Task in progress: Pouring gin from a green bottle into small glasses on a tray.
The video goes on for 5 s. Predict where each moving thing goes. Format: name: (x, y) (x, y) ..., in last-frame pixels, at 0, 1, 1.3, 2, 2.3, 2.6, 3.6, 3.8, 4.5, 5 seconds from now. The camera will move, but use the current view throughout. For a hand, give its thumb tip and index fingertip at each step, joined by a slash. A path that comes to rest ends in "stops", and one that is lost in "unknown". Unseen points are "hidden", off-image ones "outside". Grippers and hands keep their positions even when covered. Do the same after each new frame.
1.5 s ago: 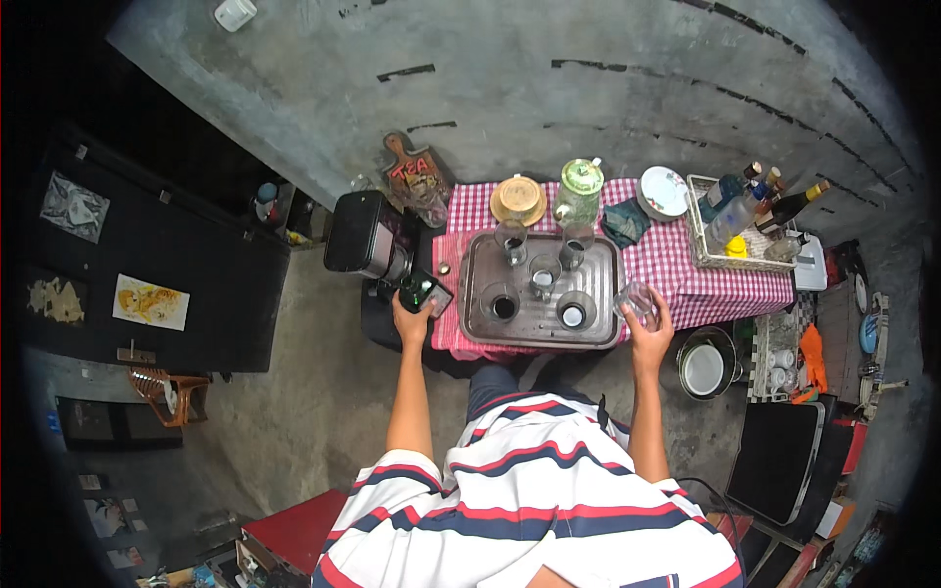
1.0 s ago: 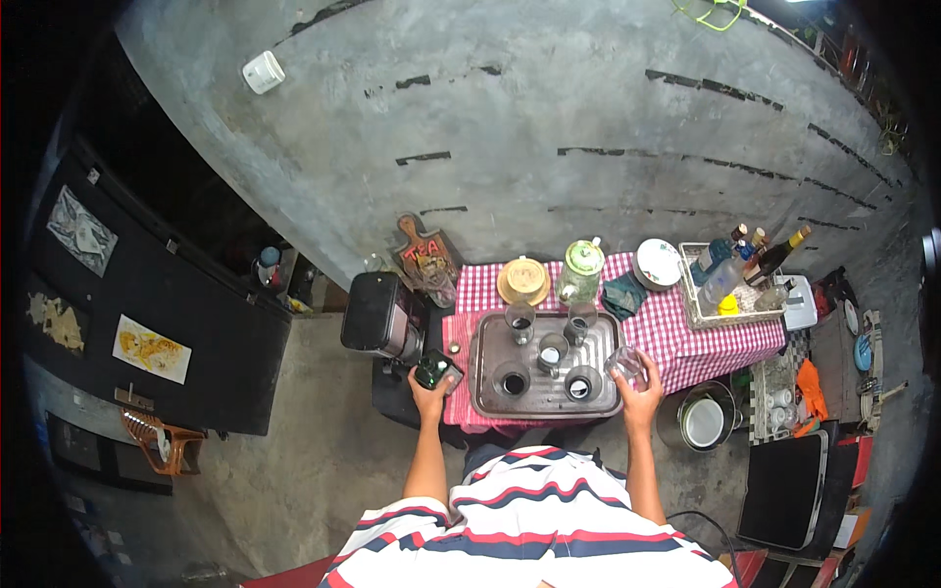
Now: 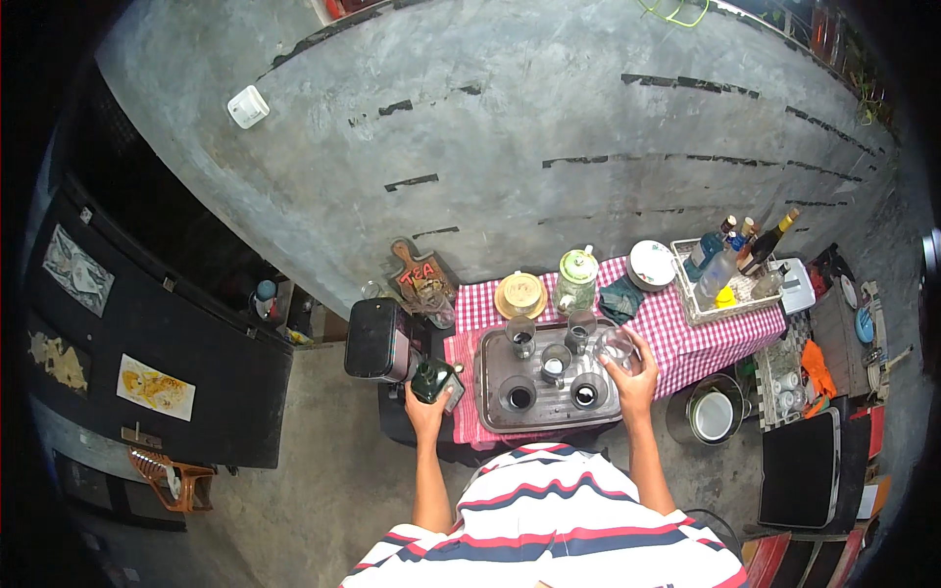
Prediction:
green glass bottle: (435, 382) (502, 373) (532, 399) (542, 406) (542, 408) (539, 414) (535, 416) (536, 416) (536, 418) (530, 421)
small clear glass: (617, 351) (615, 360) (605, 374) (605, 384) (603, 388) (598, 391) stops
left hand: (447, 390)/(420, 380) (506, 409)/(484, 363) (535, 440)/(506, 386) (540, 444)/(513, 396) (534, 444)/(509, 399) (528, 448)/(505, 405) (520, 450)/(500, 403) (520, 450)/(502, 399) (522, 453)/(505, 402) (529, 460)/(501, 414)
right hand: (599, 361)/(621, 328) (598, 393)/(623, 326) (593, 404)/(610, 342) (597, 414)/(608, 358) (596, 414)/(606, 362) (592, 420)/(600, 366) stops

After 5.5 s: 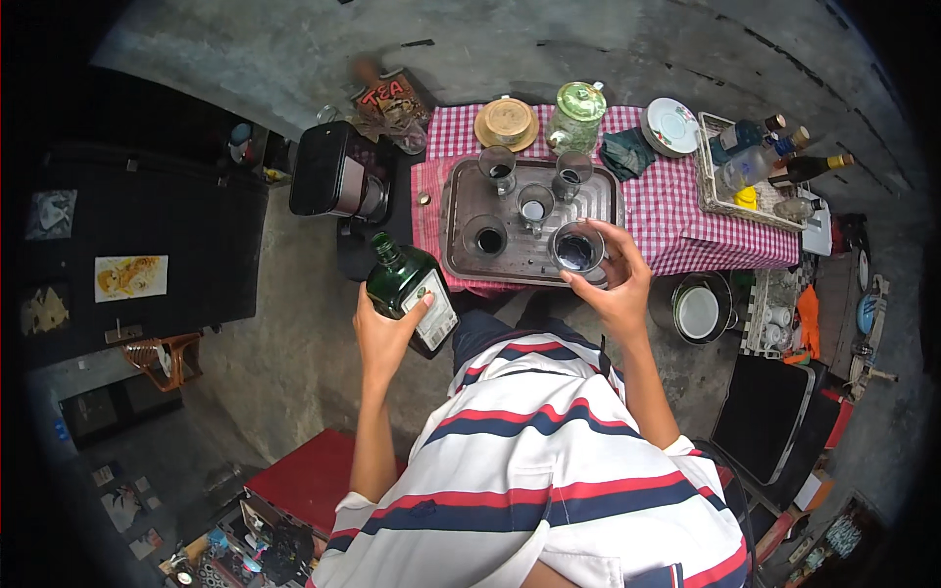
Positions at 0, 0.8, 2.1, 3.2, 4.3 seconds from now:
green glass bottle: (409, 294) (389, 251) (399, 253) stops
small clear glass: (578, 250) (533, 253) (503, 246) (498, 243) (489, 236)
left hand: (428, 298)/(397, 279) (409, 249)/(380, 255) (419, 251)/(388, 256) stops
right hand: (563, 277)/(587, 223) (523, 273)/(536, 234) (499, 262)/(497, 227) (498, 262)/(486, 224) (499, 256)/(473, 223)

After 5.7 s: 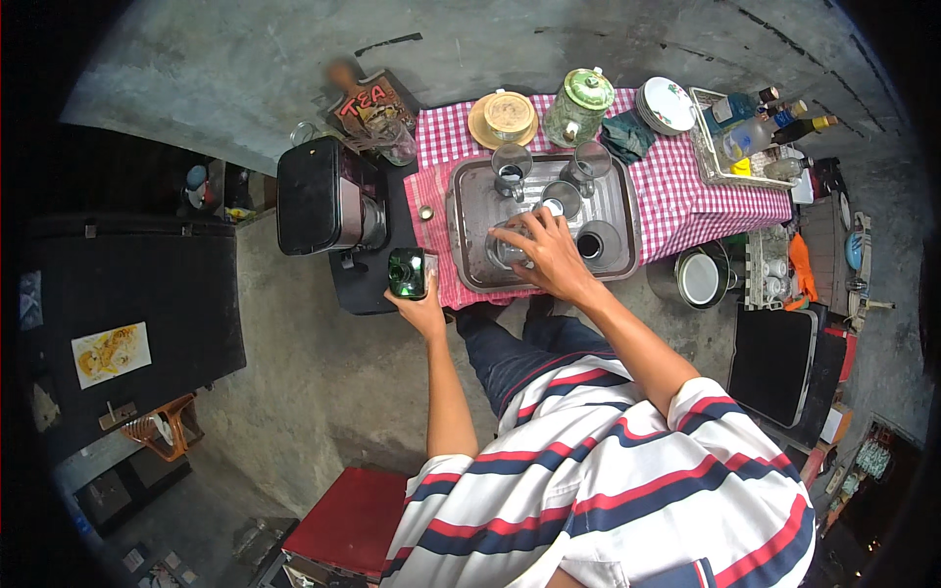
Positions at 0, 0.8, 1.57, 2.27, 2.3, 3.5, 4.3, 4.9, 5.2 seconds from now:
green glass bottle: (410, 272) (408, 274) (404, 272) (402, 268) (402, 269) (412, 273) (410, 270) (394, 268) (385, 257)
small clear glass: (513, 244) (514, 247) (557, 238) (648, 225) (652, 226) (640, 116) (700, 159) (698, 193) (680, 202)
left hand: (430, 272)/(396, 279) (429, 272)/(394, 280) (425, 270)/(389, 277) (420, 268)/(382, 275) (420, 268)/(382, 276) (432, 276)/(400, 278) (428, 278)/(398, 268) (415, 282)/(378, 262) (409, 279)/(359, 249)
right hand: (520, 264)/(495, 230) (520, 267)/(497, 232) (546, 258)/(555, 217) (633, 250)/(659, 197) (642, 251)/(665, 194) (663, 147)/(604, 62) (707, 189)/(664, 96) (680, 220)/(679, 134) (642, 240)/(658, 147)

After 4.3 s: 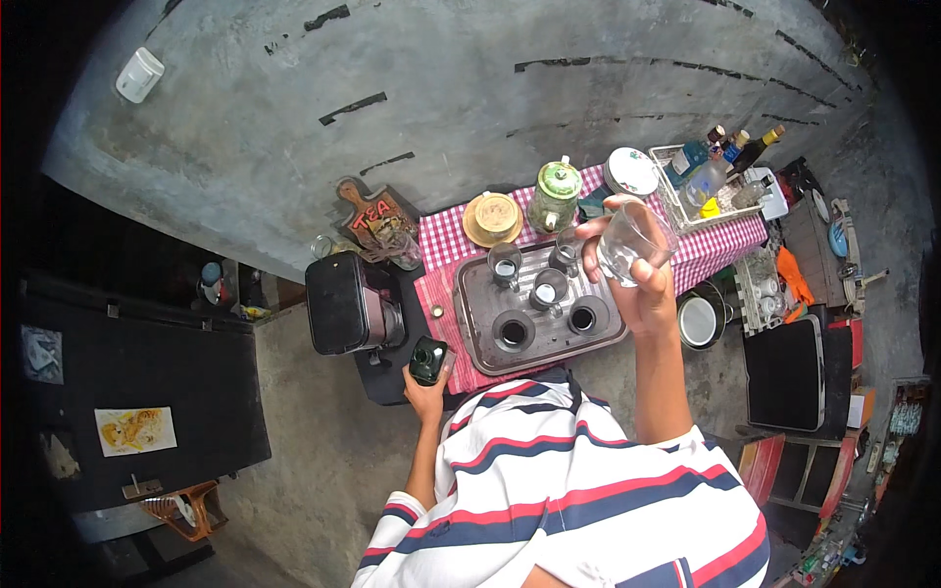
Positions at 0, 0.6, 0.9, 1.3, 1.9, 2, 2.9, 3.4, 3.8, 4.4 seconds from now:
green glass bottle: (429, 362) (418, 361) (412, 353) (411, 334) (455, 323) (456, 327) (485, 367) (478, 370) (474, 368) (474, 358)
small clear glass: (634, 244) (641, 267) (629, 278) (602, 301) (575, 313) (574, 311) (570, 337) (560, 345) (551, 344) (549, 336)
left hand: (446, 368)/(418, 361) (437, 371)/(403, 357) (433, 369)/(390, 348) (441, 362)/(396, 330) (466, 364)/(435, 302) (466, 368)/(437, 299) (467, 409)/(449, 344) (456, 410)/(444, 353) (452, 409)/(435, 353) (448, 397)/(437, 338)
right hand: (637, 269)/(604, 199) (626, 294)/(624, 221) (602, 314)/(608, 238) (561, 329)/(575, 277) (539, 338)/(550, 296) (542, 341)/(549, 296) (545, 365)/(551, 315) (538, 368)/(543, 322) (533, 367)/(537, 320) (533, 359)/(535, 312)

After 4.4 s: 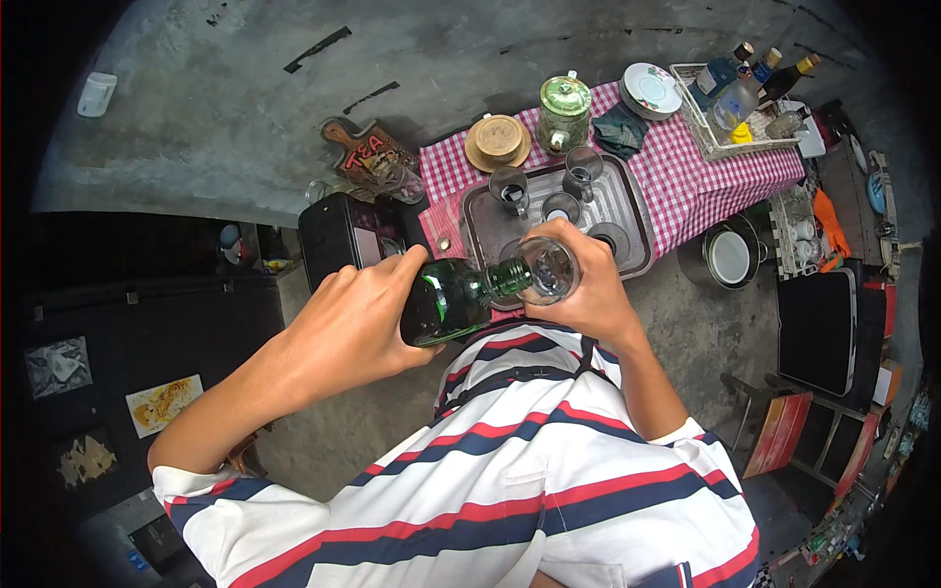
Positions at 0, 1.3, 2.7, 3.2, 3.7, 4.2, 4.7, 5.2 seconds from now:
green glass bottle: (451, 300) (447, 284) (407, 276) (422, 279) (426, 284) (424, 283) (431, 289) (433, 293)
small clear glass: (544, 272) (538, 255) (635, 233) (645, 242) (635, 247) stops
left hand: (424, 346)/(407, 281) (421, 331)/(407, 262) (428, 281)/(394, 277) (441, 281)/(409, 282) (444, 281)/(411, 285) (441, 281)/(410, 288) (449, 287)/(415, 294) (454, 291)/(418, 299)
right hand: (525, 298)/(526, 243) (518, 284)/(520, 232) (603, 251)/(621, 215) (623, 256)/(647, 221) (624, 262)/(637, 227) (630, 263)/(634, 227) (632, 262)/(634, 226) (630, 262)/(627, 223)

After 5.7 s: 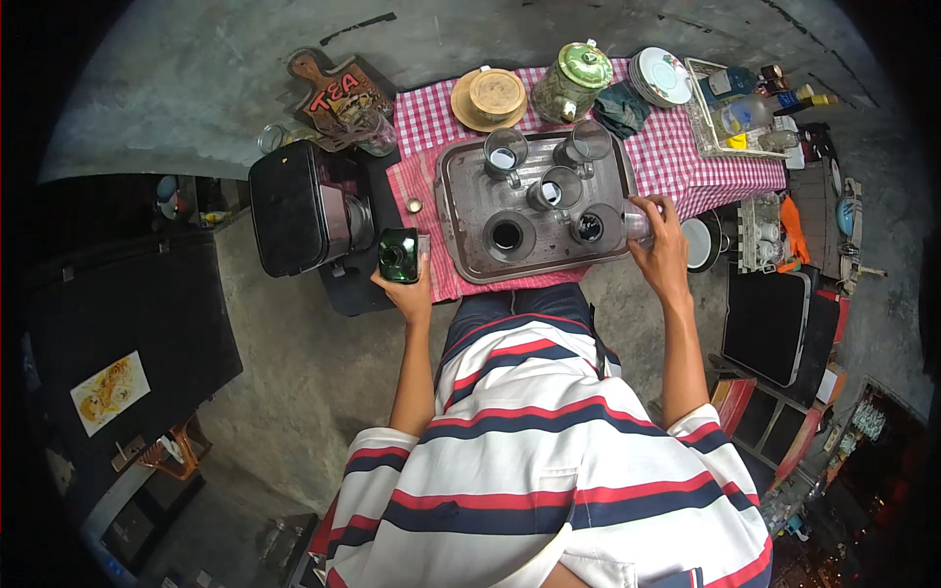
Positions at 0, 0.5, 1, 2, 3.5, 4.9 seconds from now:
small clear glass: (637, 222) (675, 213) (656, 217) (601, 219) (616, 228) (602, 227)
right hand: (633, 242)/(635, 198) (669, 236)/(675, 187) (656, 239)/(657, 189) (597, 239)/(625, 220) (602, 240)/(621, 207) (587, 246)/(606, 208)

